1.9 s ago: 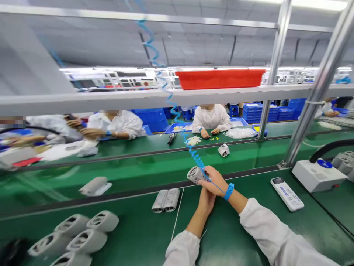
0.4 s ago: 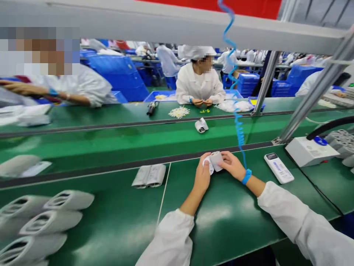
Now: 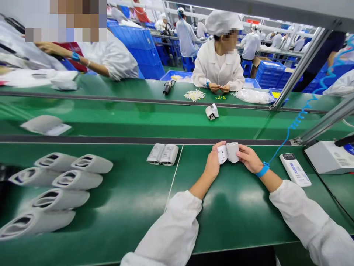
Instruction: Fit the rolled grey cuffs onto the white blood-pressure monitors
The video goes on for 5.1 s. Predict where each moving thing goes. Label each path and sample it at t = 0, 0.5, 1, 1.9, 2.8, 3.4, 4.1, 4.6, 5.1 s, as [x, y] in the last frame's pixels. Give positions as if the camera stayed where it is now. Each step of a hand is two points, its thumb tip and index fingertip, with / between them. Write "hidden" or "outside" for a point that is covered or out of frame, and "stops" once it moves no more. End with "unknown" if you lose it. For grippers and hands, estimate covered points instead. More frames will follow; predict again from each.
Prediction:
white blood-pressure monitor: [222, 154] [222, 157] [223, 158] [234, 153] [268, 153] [272, 157] [269, 136] [246, 112] [245, 110]
rolled grey cuff: [233, 152] [231, 155] [231, 155] [241, 155] [269, 159] [278, 164] [268, 144] [242, 117] [243, 114]
rolled grey cuff: [169, 154] [169, 154] [169, 154] [169, 154] [169, 154] [169, 154] [169, 154] [169, 154] [199, 155]
rolled grey cuff: [156, 154] [156, 154] [156, 154] [156, 154] [156, 154] [156, 154] [156, 154] [159, 154] [187, 155]
left hand: [213, 145]/[225, 143] [219, 149]/[226, 142] [218, 150]/[226, 143] [227, 150]/[226, 146] [228, 160]/[227, 153] [223, 163]/[222, 155] [212, 153]/[211, 144] [156, 151]/[161, 145] [191, 155]/[191, 147]
right hand: [235, 153]/[231, 147] [233, 156]/[230, 148] [232, 156]/[230, 148] [233, 158]/[230, 145] [234, 155]/[228, 147] [231, 160]/[225, 145] [231, 143]/[229, 143] [242, 114]/[244, 112] [211, 138]/[212, 127]

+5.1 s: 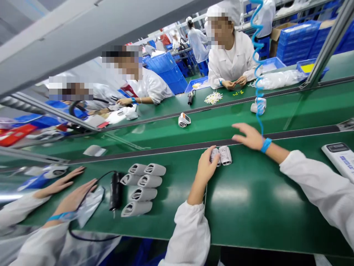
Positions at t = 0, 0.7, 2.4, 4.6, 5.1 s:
rolled grey cuff: [225, 155] [243, 167] [251, 153] hidden hidden
rolled grey cuff: [215, 156] [230, 164] hidden hidden hidden
left hand: [219, 155]/[217, 147] [232, 163]/[234, 152] unknown
right hand: [234, 137]/[233, 126] [239, 173]/[236, 155] [244, 159]/[249, 138] [263, 138]/[258, 141] [261, 144]/[268, 156]

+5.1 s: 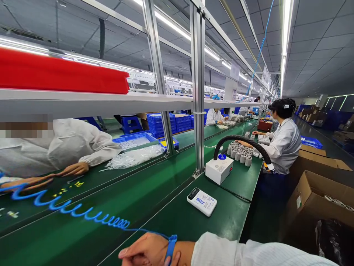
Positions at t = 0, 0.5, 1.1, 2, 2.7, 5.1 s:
right hand: [110, 261]/outside outside outside/[140, 265] outside/[141, 253] outside [112, 234]/[137, 239]

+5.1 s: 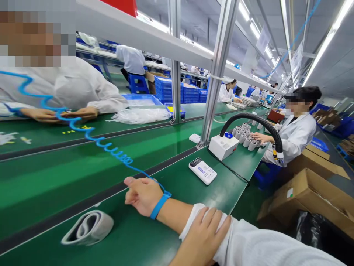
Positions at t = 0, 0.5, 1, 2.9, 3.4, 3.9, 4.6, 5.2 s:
rolled grey cuff: [88, 228] [88, 228] [88, 230] [166, 157] [125, 196] [100, 226] [93, 239] [104, 226]
white blood-pressure monitor: [195, 138] [195, 138] [195, 138] [156, 153] [88, 224] outside outside outside
left hand: [221, 248]/[229, 218] [222, 251]/[229, 220] [221, 249]/[230, 220] [159, 158]/[146, 147] [40, 226]/[85, 203] outside/[59, 233] [84, 239]/[84, 225] [58, 254]/[75, 223]
right hand: [115, 179]/[139, 188] [98, 196]/[123, 195] outside/[60, 233] [171, 150]/[162, 151] [127, 187]/[120, 189] [95, 230]/[89, 221] [91, 228]/[106, 218] [100, 226]/[94, 221]

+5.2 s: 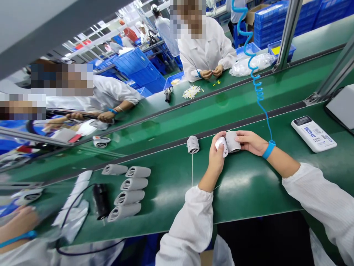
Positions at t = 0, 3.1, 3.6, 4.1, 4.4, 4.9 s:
rolled grey cuff: [233, 141] hidden hidden hidden [151, 146] [223, 90]
white blood-pressure monitor: [221, 146] hidden hidden hidden [148, 141] [225, 84]

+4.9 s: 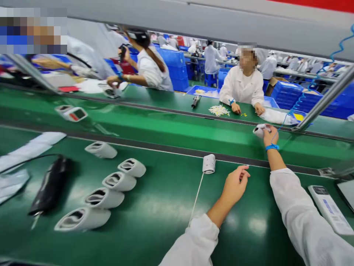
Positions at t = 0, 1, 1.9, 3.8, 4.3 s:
rolled grey cuff: [260, 132] [251, 131] [294, 143] stops
rolled grey cuff: [209, 164] [209, 164] [229, 164] [248, 179] [249, 181]
white blood-pressure monitor: [264, 128] [253, 125] [291, 131] stops
left hand: [246, 175]/[249, 168] [247, 178]/[252, 175] [255, 194]/[255, 197] [252, 182]/[251, 173] [253, 188]/[254, 175]
right hand: [263, 130]/[263, 125] [249, 133]/[251, 126] [231, 171]/[224, 160] unknown

